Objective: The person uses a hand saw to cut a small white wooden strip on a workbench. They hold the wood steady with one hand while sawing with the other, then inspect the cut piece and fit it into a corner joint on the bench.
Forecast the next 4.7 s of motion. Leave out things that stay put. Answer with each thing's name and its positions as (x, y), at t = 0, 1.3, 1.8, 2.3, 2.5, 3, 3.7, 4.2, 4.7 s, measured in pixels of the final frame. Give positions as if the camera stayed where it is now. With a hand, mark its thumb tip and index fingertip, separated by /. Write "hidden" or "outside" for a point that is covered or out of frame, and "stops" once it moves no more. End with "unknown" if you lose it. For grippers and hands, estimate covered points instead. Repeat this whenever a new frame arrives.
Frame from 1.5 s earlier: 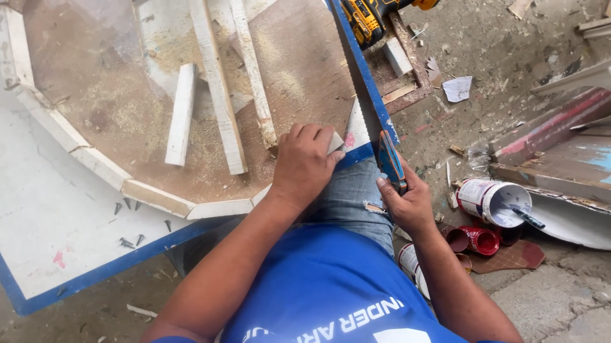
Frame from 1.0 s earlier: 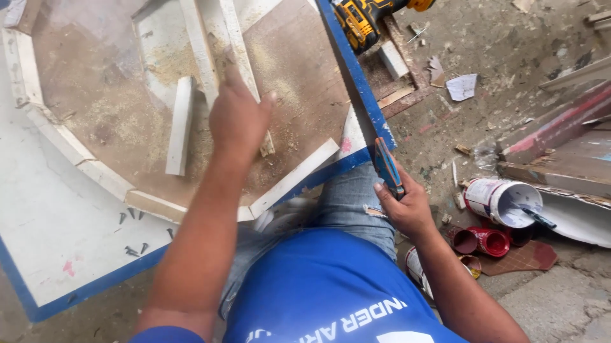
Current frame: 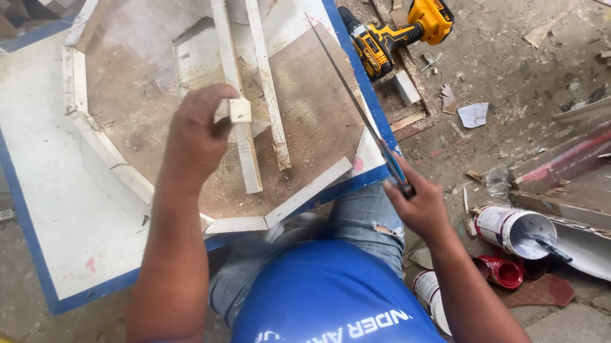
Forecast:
hand saw with blue handle: (365, 119) (385, 63) stops
short white wooden strip: (239, 111) (305, 155) (393, 123) (375, 115) (369, 116) (368, 122) (367, 122) (366, 120) (363, 119)
left hand: (231, 116)/(236, 98) (303, 167)/(295, 156) (344, 169)/(341, 130) (347, 177)/(340, 153) (344, 173)/(339, 156) (340, 172)/(337, 158) stops
right hand: (386, 185)/(392, 158) (412, 119)/(409, 108) (405, 112)/(402, 104) (377, 95)/(384, 93) (368, 99)/(381, 94) (367, 112)/(391, 100) (362, 115)/(390, 97) (359, 115)/(388, 95) (355, 114)/(383, 91)

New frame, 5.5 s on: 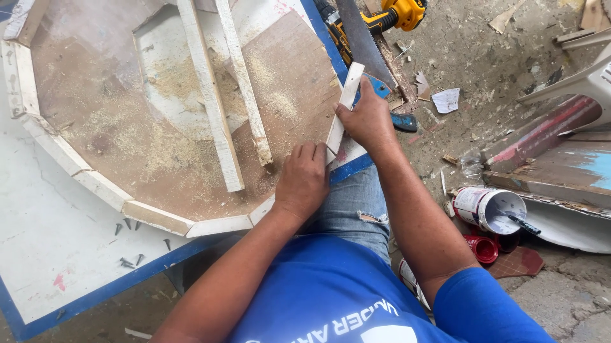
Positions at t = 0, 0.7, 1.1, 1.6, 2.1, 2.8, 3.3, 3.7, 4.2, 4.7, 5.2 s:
left hand: (326, 164)/(322, 148) (325, 163)/(322, 150) (323, 164)/(322, 148) (324, 161)/(333, 141) (329, 159)/(336, 141) (328, 160)/(333, 142) (328, 160)/(334, 143) (318, 162)/(334, 140) (318, 163)/(333, 140) (321, 165)/(329, 134) (317, 166)/(327, 132)
right hand: (334, 105)/(362, 79) (335, 108)/(364, 83) (338, 103)/(365, 78) (333, 107)/(362, 77) (334, 106)/(360, 74) (333, 106)/(359, 74) (361, 75)/(366, 68) (340, 78)/(352, 71) (340, 78)/(360, 67) (332, 85)/(361, 58) (335, 87)/(359, 60)

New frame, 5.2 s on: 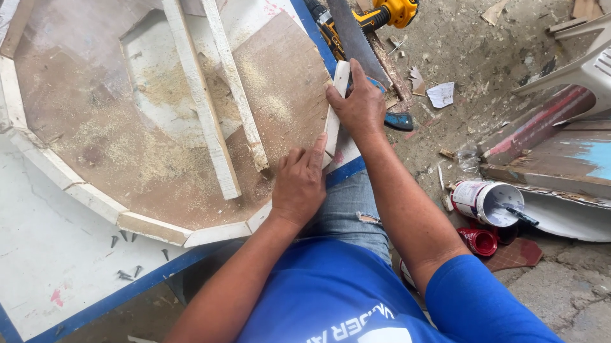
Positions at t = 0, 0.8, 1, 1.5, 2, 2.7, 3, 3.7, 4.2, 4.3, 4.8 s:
hand saw with blue handle: (357, 48) (357, 48) (357, 48) (357, 48) (360, 52) (420, 42) (323, 118) (304, 147) stops
left hand: (313, 169)/(323, 135) (314, 170)/(322, 134) (330, 164)/(321, 149) (331, 165)/(322, 150) (323, 169)/(324, 163) (324, 162)/(330, 161) (321, 163)/(330, 162) (316, 162)/(328, 164) stops
right hand: (329, 88)/(353, 59) (331, 86)/(353, 59) (330, 86)/(353, 59) (337, 81)/(359, 62) (375, 124)/(376, 98) (433, 117)/(442, 90) (405, 175)/(396, 154) (387, 180)/(371, 161) stops

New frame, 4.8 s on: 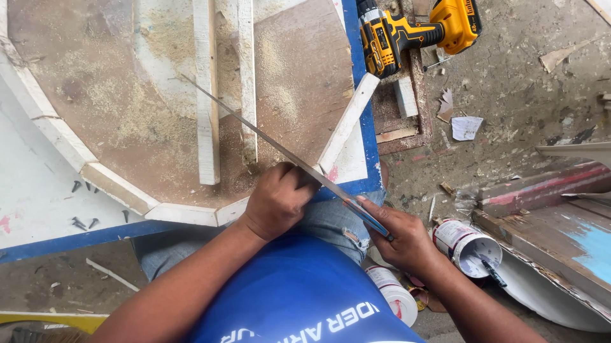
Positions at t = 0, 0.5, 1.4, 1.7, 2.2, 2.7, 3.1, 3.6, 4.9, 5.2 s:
hand saw with blue handle: (295, 159) (296, 160) (296, 159) (298, 155) (299, 154) (299, 153) (301, 155) (308, 158) (304, 155) (312, 164)
left hand: (304, 180)/(312, 186) (304, 179)/(315, 184) (303, 179)/(314, 183) (294, 185)/(316, 174) (299, 182)/(319, 176) (300, 181)/(321, 174) (296, 184)/(313, 172) (296, 187)/(314, 174) stops
right hand: (368, 222)/(358, 199) (367, 223)/(356, 199) (365, 226)/(355, 200) (358, 237)/(356, 206) (357, 237)/(355, 206) (358, 236)/(354, 205) (359, 238)/(355, 204) (360, 236)/(356, 204) (367, 227)/(359, 202) (373, 233)/(365, 208)

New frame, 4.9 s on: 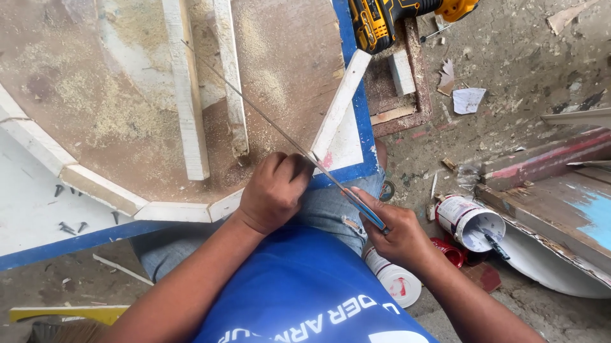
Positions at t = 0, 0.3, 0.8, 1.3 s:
hand saw with blue handle: (294, 144) (303, 153) (334, 178) (352, 202)
left hand: (300, 168)/(309, 167) (301, 168)/(309, 167) (285, 173)/(304, 168) (298, 170)/(307, 169)
right hand: (364, 216)/(354, 190) (371, 221)/(361, 196) (398, 244)/(386, 219) (415, 277)/(402, 249)

